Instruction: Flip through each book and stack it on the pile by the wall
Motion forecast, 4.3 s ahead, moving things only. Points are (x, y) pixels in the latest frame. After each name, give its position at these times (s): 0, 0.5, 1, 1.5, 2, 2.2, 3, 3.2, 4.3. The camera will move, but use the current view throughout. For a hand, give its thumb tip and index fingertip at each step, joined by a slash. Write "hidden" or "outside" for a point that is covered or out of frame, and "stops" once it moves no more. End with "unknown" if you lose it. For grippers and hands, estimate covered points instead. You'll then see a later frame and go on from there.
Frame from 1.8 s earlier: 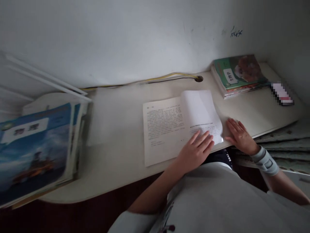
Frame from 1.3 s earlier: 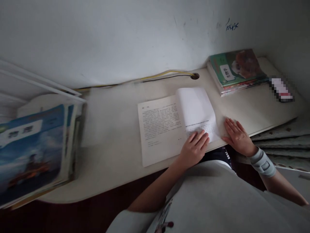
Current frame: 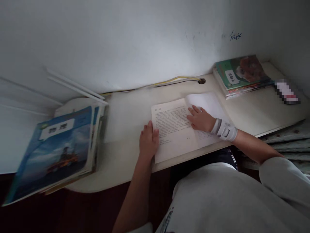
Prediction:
green illustrated textbook in clear cover: (190, 127) (194, 126) (195, 126) (196, 125) (196, 124) (196, 124) (194, 124) (186, 126) (190, 132)
right hand: (192, 123)/(188, 118) (193, 132)/(189, 118) (203, 149)/(198, 131) (199, 149)/(196, 128) (211, 131)/(211, 115) (213, 131)/(215, 115) (231, 110)/(228, 104) (220, 102)/(210, 108) (172, 140)/(167, 119)

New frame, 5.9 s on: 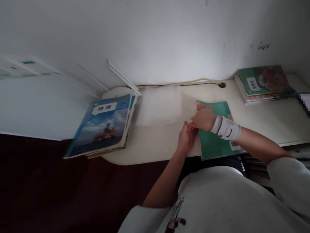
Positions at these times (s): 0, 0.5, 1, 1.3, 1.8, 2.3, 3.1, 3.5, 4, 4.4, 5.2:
green illustrated textbook in clear cover: (218, 129) (234, 122) (262, 121) (240, 123) (227, 122) (229, 122) (229, 122) (228, 121) (230, 121) (226, 122) (222, 123)
left hand: (187, 120)/(197, 124) (214, 147)/(211, 132) (203, 155)/(211, 150) (170, 146)/(179, 140) (196, 135)/(197, 123) (214, 137)/(207, 123) (213, 135)/(210, 124) (221, 147)/(216, 130) (210, 135)/(204, 120) (209, 139)/(204, 125) (199, 137)/(189, 126)
right hand: (179, 120)/(189, 124) (226, 108)/(230, 113) (270, 107)/(268, 106) (251, 113)/(247, 111) (223, 119)/(219, 111) (210, 127)/(207, 118) (242, 122)/(244, 116) (247, 122)/(245, 115) (213, 141)/(207, 126) (203, 117)/(201, 106) (192, 118)/(192, 109)

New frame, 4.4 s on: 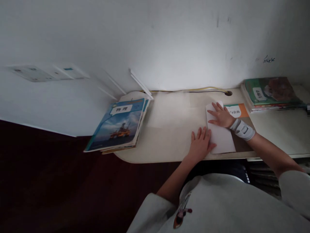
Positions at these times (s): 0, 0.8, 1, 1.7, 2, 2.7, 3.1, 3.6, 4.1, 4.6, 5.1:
green illustrated textbook in clear cover: (232, 129) (227, 130) (228, 130) (228, 131) (226, 130) (224, 128) (221, 126) stops
left hand: (214, 145)/(209, 131) (204, 142)/(196, 130) (200, 140)/(195, 130) (189, 136)/(188, 128) (200, 140)/(201, 133) (201, 142)/(200, 133) (196, 144)/(191, 136) (190, 143)/(192, 145) (190, 143)/(191, 145) (204, 140)/(202, 134) (217, 147)/(223, 140)
right hand: (209, 123)/(208, 112) (199, 123)/(199, 115) (199, 123)/(199, 115) (202, 126)/(200, 117) (201, 124)/(199, 115) (219, 155)/(212, 142) (210, 151)/(207, 139) (204, 151)/(197, 146) (200, 146)/(197, 140) (210, 124)/(205, 115) (205, 104)/(204, 101)

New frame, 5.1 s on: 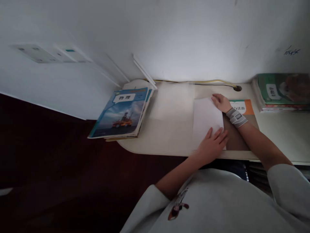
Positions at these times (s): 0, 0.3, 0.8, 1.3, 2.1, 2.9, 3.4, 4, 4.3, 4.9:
green illustrated textbook in clear cover: (225, 124) (225, 126) (223, 125) (222, 126) (241, 123) (236, 132) (229, 132) (230, 131) (230, 132) (229, 129)
left hand: (220, 146)/(227, 139) (220, 148)/(227, 138) (211, 148)/(219, 137) (204, 145)/(201, 131) (234, 98)/(239, 92) (221, 114)/(214, 108) (205, 107)/(203, 110) (205, 109)/(205, 110) (206, 109)/(205, 110) (201, 108)/(201, 110)
right hand: (211, 99)/(210, 96) (207, 109)/(209, 98) (206, 112)/(204, 100) (203, 113)/(201, 103) (257, 89)/(238, 91) (249, 116)/(245, 105) (240, 106)/(240, 99) (251, 112)/(252, 115) (254, 114)/(255, 115) (248, 109)/(248, 109)

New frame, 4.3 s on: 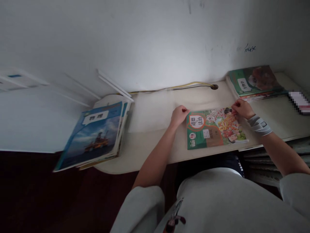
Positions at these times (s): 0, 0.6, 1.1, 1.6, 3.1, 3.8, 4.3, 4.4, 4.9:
green illustrated textbook in clear cover: (216, 128) (214, 125) (214, 128) (214, 127) (212, 128) (211, 127) (210, 123) stops
left hand: (188, 111)/(187, 113) (184, 111)/(184, 113) (207, 136)/(202, 121) (219, 141)/(215, 128) (185, 111)/(185, 112) (182, 112)/(183, 111) (178, 106)/(179, 103) (178, 106)/(180, 105) (181, 108)/(181, 111)
right hand: (233, 107)/(234, 108) (227, 104)/(228, 103) (228, 105)/(227, 105) (229, 105)/(228, 104) (231, 106)/(231, 107) (226, 103)/(227, 102) (232, 95)/(232, 93) (233, 95)/(233, 96) (232, 98)/(235, 102)

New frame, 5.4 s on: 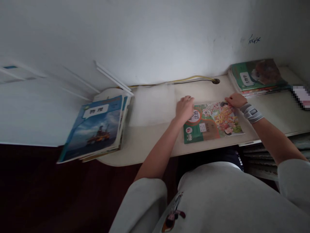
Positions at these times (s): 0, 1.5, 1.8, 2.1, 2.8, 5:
green illustrated textbook in clear cover: (212, 122) (211, 122) (211, 122) (214, 129) (226, 131) (248, 78)
left hand: (193, 105)/(195, 100) (204, 106)/(203, 106) (205, 105)/(207, 106) (209, 109)/(208, 110) (212, 110)/(208, 120) unknown
right hand: (226, 99)/(230, 104) (220, 104)/(220, 105) (212, 119)/(211, 117) (214, 159)/(217, 162) (226, 151)/(221, 145) (252, 70)/(254, 65)

